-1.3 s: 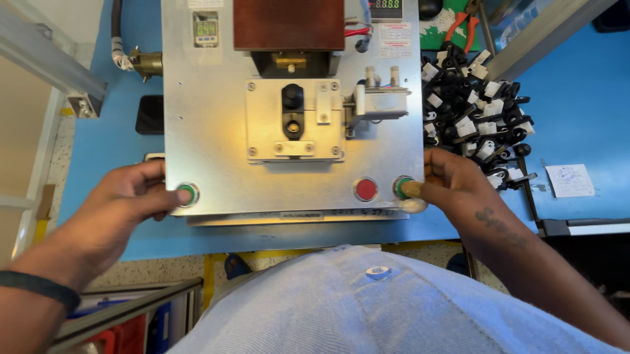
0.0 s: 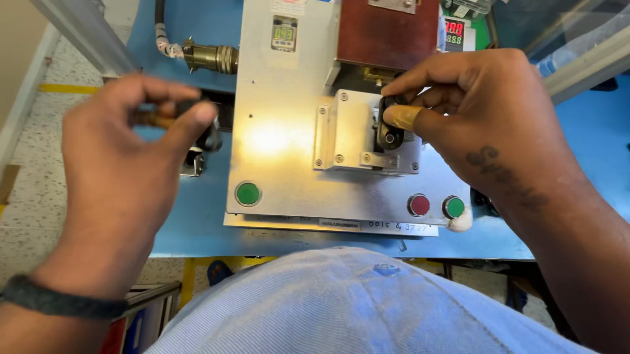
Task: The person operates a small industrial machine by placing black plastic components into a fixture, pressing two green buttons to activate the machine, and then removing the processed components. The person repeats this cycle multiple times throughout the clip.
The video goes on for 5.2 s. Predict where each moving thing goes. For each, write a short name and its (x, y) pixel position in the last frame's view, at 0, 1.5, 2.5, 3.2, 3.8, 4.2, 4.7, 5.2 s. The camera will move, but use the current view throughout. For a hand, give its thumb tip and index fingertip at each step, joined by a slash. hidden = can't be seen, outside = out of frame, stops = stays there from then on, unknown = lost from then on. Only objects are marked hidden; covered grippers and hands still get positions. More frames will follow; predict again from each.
black plastic component: (200, 123) (217, 179) (223, 181) (217, 178) (197, 175) (227, 113) (200, 147) (178, 174)
black plastic component: (391, 123) (383, 129) (386, 126) (394, 126) (394, 126) (394, 126) (399, 127) (201, 181)
black plastic component: hidden hidden hidden hidden hidden hidden (493, 118) (393, 129)
left hand: (214, 110)/(197, 101) (261, 195)/(263, 177) (252, 186)/(254, 191) (263, 186)/(256, 182) (256, 191)/(245, 178) (310, 127)/(295, 110) (431, 111)/(414, 91) (214, 167)/(208, 163)
right hand: (393, 119)/(391, 98) (460, 205)/(466, 185) (400, 122)/(393, 114) (489, 184)/(500, 165) (455, 207)/(444, 198) (457, 137)/(459, 134) (537, 126)/(549, 102) (403, 125)/(385, 99)

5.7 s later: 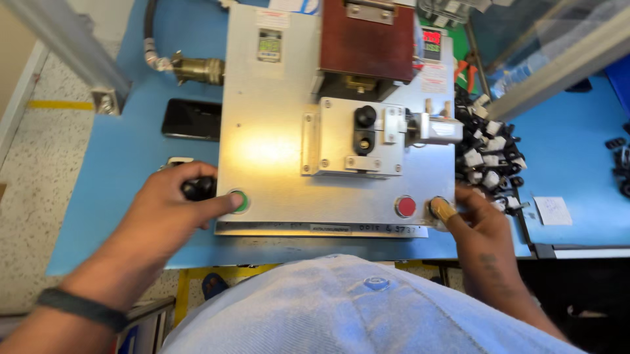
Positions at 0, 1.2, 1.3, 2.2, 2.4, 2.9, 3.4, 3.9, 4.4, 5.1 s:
black plastic component: (190, 189) (148, 200) (153, 197) hidden hidden (184, 190) (184, 188) (184, 187) hidden hidden
black plastic component: (205, 187) (181, 186) (184, 183) (202, 191) (206, 190) (203, 188) (202, 188) (201, 186) (240, 136) hidden
black plastic component: (365, 130) (356, 133) (357, 132) (362, 133) (362, 133) (362, 133) (362, 133) (362, 133) (362, 133) (343, 87)
black plastic component: hidden hidden hidden hidden hidden hidden hidden hidden (425, 110) (373, 128)
left hand: (243, 198)/(237, 191) (199, 187)/(199, 184) (206, 187)/(206, 190) (239, 204)/(235, 194) (238, 206)/(232, 197) (238, 204)/(227, 200) (237, 201)/(235, 194) (232, 203)/(225, 196) (278, 144)/(269, 141) (357, 82)/(344, 71)
right hand: (438, 199)/(448, 182) (360, 140)/(353, 134) (361, 127)/(354, 126) (439, 216)/(437, 207) (438, 206)/(438, 203) (435, 207)/(428, 196) (433, 208)/(426, 197) (428, 203)/(418, 193) (445, 117)/(448, 97) (390, 121)/(391, 103)

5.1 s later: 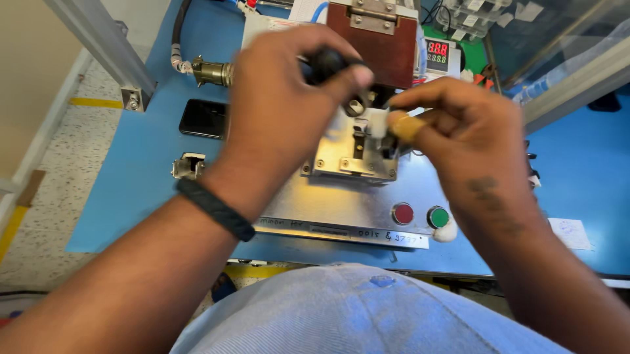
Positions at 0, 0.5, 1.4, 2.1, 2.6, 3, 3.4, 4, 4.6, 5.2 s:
black plastic component: (385, 130) (378, 131) (358, 134) (359, 138) (358, 137) (355, 135) (366, 139) (366, 139) (368, 141) hidden
black plastic component: hidden hidden hidden hidden hidden hidden hidden hidden (497, 146) (364, 140)
left hand: (361, 83)/(348, 71) (235, 193)/(227, 188) (241, 196)/(233, 193) (196, 182)/(206, 173) (211, 186)/(215, 179) (237, 192)/(224, 193) (247, 198)/(229, 193) (234, 200)/(212, 197) (365, 139)/(353, 108) (199, 133)/(192, 117)
right hand: (394, 122)/(397, 105) (347, 127)/(350, 106) (435, 214)/(429, 204) (351, 150)/(356, 137) (377, 132)/(365, 124) (376, 146)/(367, 120) (445, 229)/(446, 224) (426, 217)/(423, 215) (509, 155)/(513, 143) (356, 129)/(360, 112)

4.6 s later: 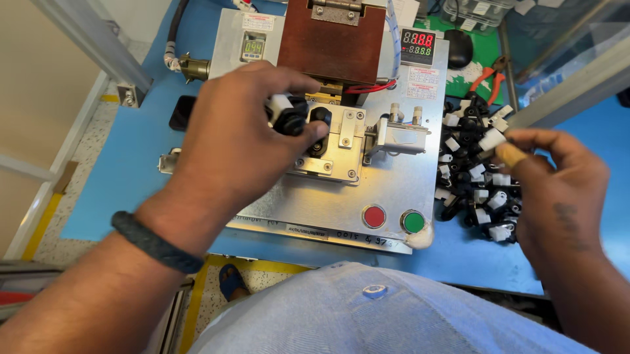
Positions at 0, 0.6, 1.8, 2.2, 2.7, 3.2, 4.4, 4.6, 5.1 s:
black plastic component: (495, 143) (334, 132) (329, 130) (320, 131) (312, 137) (308, 131) (312, 129) (319, 129) (319, 129)
left hand: (321, 129)/(307, 96) (158, 122)/(152, 106) (155, 176)/(146, 161) (22, 245)/(2, 235) (19, 243)/(1, 232) (192, 196)/(201, 178) (213, 187)/(218, 184) (213, 188)/(215, 180) (218, 187)/(220, 181)
right hand: (502, 152)/(509, 138) (315, 120)/(317, 101) (415, 185)/(433, 150) (298, 140)/(293, 124) (315, 137)/(308, 137) (356, 142)/(355, 124) (308, 128)/(306, 119) (412, 187)/(434, 169) (422, 220)/(421, 215)

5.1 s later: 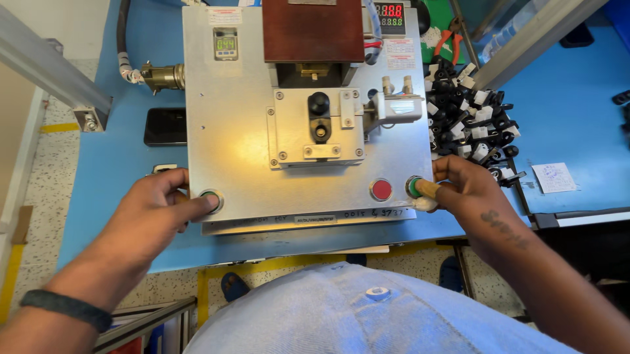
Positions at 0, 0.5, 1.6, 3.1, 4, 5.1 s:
black plastic component: (319, 117) (319, 117) (264, 77) (169, 204) (172, 207) (175, 203)
black plastic component: hidden hidden (367, 110) (327, 117) (315, 117) (313, 119)
left hand: (218, 198)/(216, 193) (210, 198)/(202, 197) (279, 61)/(254, 55) (208, 207)/(211, 203) (214, 218)/(207, 192) (213, 206)/(216, 200)
right hand: (422, 187)/(418, 182) (413, 184)/(413, 180) (361, 95)/(360, 79) (418, 191)/(409, 175) (303, 129)/(296, 116) (423, 189)/(423, 181)

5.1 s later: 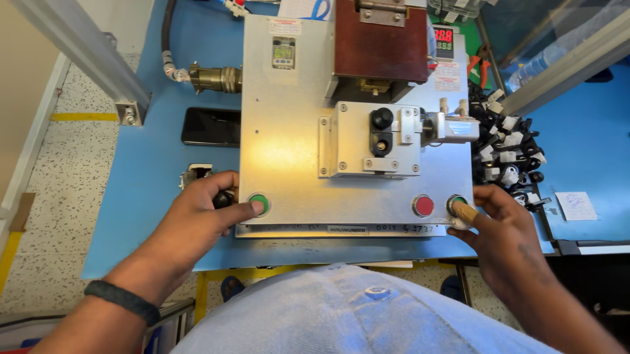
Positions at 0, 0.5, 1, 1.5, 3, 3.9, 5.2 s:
black plastic component: (223, 200) (223, 197) (203, 174) (358, 116) (208, 197) (213, 193) (207, 195)
black plastic component: (381, 132) (381, 132) (381, 132) (389, 126) (225, 192) stops
black plastic component: hidden hidden hidden (493, 132) (435, 237) (381, 130) (373, 126)
left hand: (263, 206)/(262, 200) (261, 203)/(260, 198) (246, 187)/(228, 160) (398, 127)/(387, 103) (260, 199)/(248, 188) (262, 204)/(254, 196) (256, 202)/(246, 195)
right hand: (459, 204)/(457, 195) (453, 200)/(444, 188) (446, 180)/(457, 168) (528, 134)/(513, 116) (440, 229)/(423, 204) (383, 131)/(381, 113) (469, 181)/(473, 169)

